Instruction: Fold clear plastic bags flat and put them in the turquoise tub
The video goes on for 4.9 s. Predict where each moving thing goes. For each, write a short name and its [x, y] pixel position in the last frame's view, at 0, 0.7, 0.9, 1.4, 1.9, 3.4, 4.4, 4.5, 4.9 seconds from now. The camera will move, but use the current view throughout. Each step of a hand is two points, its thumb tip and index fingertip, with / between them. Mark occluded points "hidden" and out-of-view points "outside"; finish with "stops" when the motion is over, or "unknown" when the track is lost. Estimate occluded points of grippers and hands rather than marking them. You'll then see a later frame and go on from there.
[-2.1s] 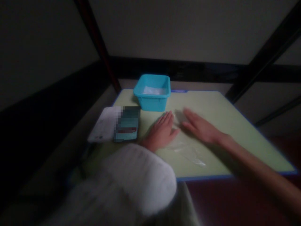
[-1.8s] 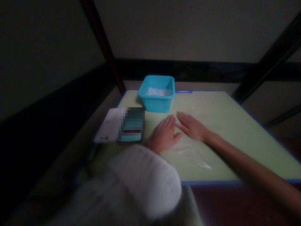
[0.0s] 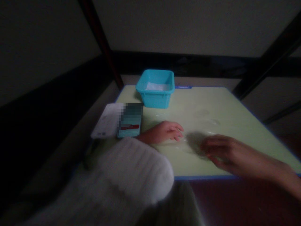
clear plastic bag: [192, 130] [188, 127] [188, 126] [187, 127] [187, 127] [192, 135] stops
left hand: [181, 135]/[184, 134] [182, 135]/[183, 129] [180, 136]/[182, 128] [178, 138]/[180, 127] [178, 140]/[181, 130] [216, 188]/[207, 153] [190, 153]/[185, 130] [217, 154]/[206, 129] [237, 159]/[216, 134]
right hand: [209, 158]/[205, 162] [198, 123]/[195, 123] [197, 123]/[193, 121] [198, 123]/[194, 119] [198, 124]/[194, 120] [211, 187]/[203, 162] [221, 162]/[219, 138] [220, 162]/[219, 138] [221, 159]/[218, 138]

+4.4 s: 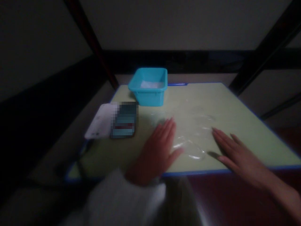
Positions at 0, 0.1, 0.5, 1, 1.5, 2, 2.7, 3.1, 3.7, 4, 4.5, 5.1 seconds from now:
left hand: [183, 149]/[178, 127] [209, 149]/[199, 125] [230, 153]/[211, 130] [190, 142]/[180, 125] [170, 138]/[164, 124] [173, 136]/[165, 121] [227, 131]/[213, 115] [228, 133]/[214, 117] [194, 129]/[187, 116] [174, 129]/[169, 116] [173, 129]/[168, 115] [177, 125]/[171, 111]
right hand: [215, 157]/[213, 133] [214, 157]/[213, 134] [216, 154]/[212, 134] [216, 153]/[212, 133] [223, 137]/[218, 118] [215, 130]/[210, 116] stops

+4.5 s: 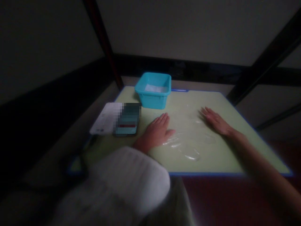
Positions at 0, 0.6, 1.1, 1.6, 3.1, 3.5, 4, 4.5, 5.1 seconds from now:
clear plastic bag: [186, 132] [185, 132] [186, 131] [185, 131] [180, 131] [179, 133] [179, 134] [176, 128] [174, 127]
left hand: [173, 131]/[169, 118] [177, 128]/[172, 115] [205, 124]/[201, 114] [181, 125]/[178, 115] [169, 137]/[166, 118] [166, 159]/[164, 133] [163, 160]/[168, 140] [157, 149]/[161, 132] [152, 141]/[155, 128]
right hand: [207, 116]/[202, 111] [204, 118]/[199, 113] [203, 119]/[198, 113] [204, 119]/[200, 113] [185, 127]/[185, 110] [187, 154]/[184, 130] [204, 166]/[191, 160] [198, 138]/[195, 141] [196, 127]/[193, 122]

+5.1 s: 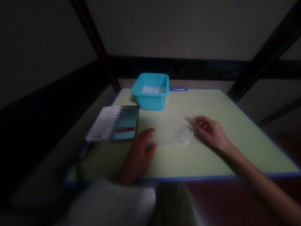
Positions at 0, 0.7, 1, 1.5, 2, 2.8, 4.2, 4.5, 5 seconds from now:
left hand: [152, 145]/[154, 131] [201, 153]/[189, 132] [198, 154]/[187, 134] [169, 156]/[167, 137] [164, 155]/[162, 137] [165, 155]/[161, 136] [193, 159]/[182, 135] [200, 160]/[186, 136] [180, 160]/[172, 138]
right hand: [197, 127]/[194, 122] [191, 145]/[184, 130] [192, 145]/[185, 128] [192, 145]/[186, 128] [192, 144]/[188, 126] [189, 168]/[183, 144] [183, 156]/[183, 132] stops

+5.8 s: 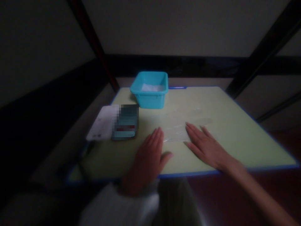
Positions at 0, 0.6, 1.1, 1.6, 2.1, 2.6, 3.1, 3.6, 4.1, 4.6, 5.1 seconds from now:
left hand: [171, 154]/[165, 134] [170, 154]/[164, 134] [170, 154]/[164, 134] [198, 147]/[184, 126] [202, 148]/[187, 128] [174, 149]/[168, 131] [171, 147]/[165, 129] [200, 155]/[189, 132] unknown

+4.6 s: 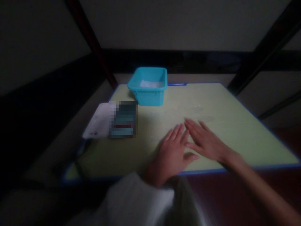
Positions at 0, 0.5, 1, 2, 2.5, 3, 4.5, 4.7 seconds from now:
clear plastic bag: [173, 125] [173, 126] [173, 126] [174, 124] [174, 125] [176, 129] [184, 133] [185, 134]
left hand: [199, 156]/[189, 132] [179, 155]/[176, 134] [163, 152]/[161, 133] [161, 152]/[159, 129] [159, 151]/[158, 130] [161, 157]/[163, 137] [199, 189]/[206, 161] [179, 169]/[186, 153]
right hand: [185, 147]/[183, 123] [185, 146]/[183, 124] [185, 145]/[184, 124] [195, 135]/[196, 121] [199, 131]/[197, 119] [198, 130]/[197, 118] [192, 114]/[189, 103] [188, 111]/[181, 109]

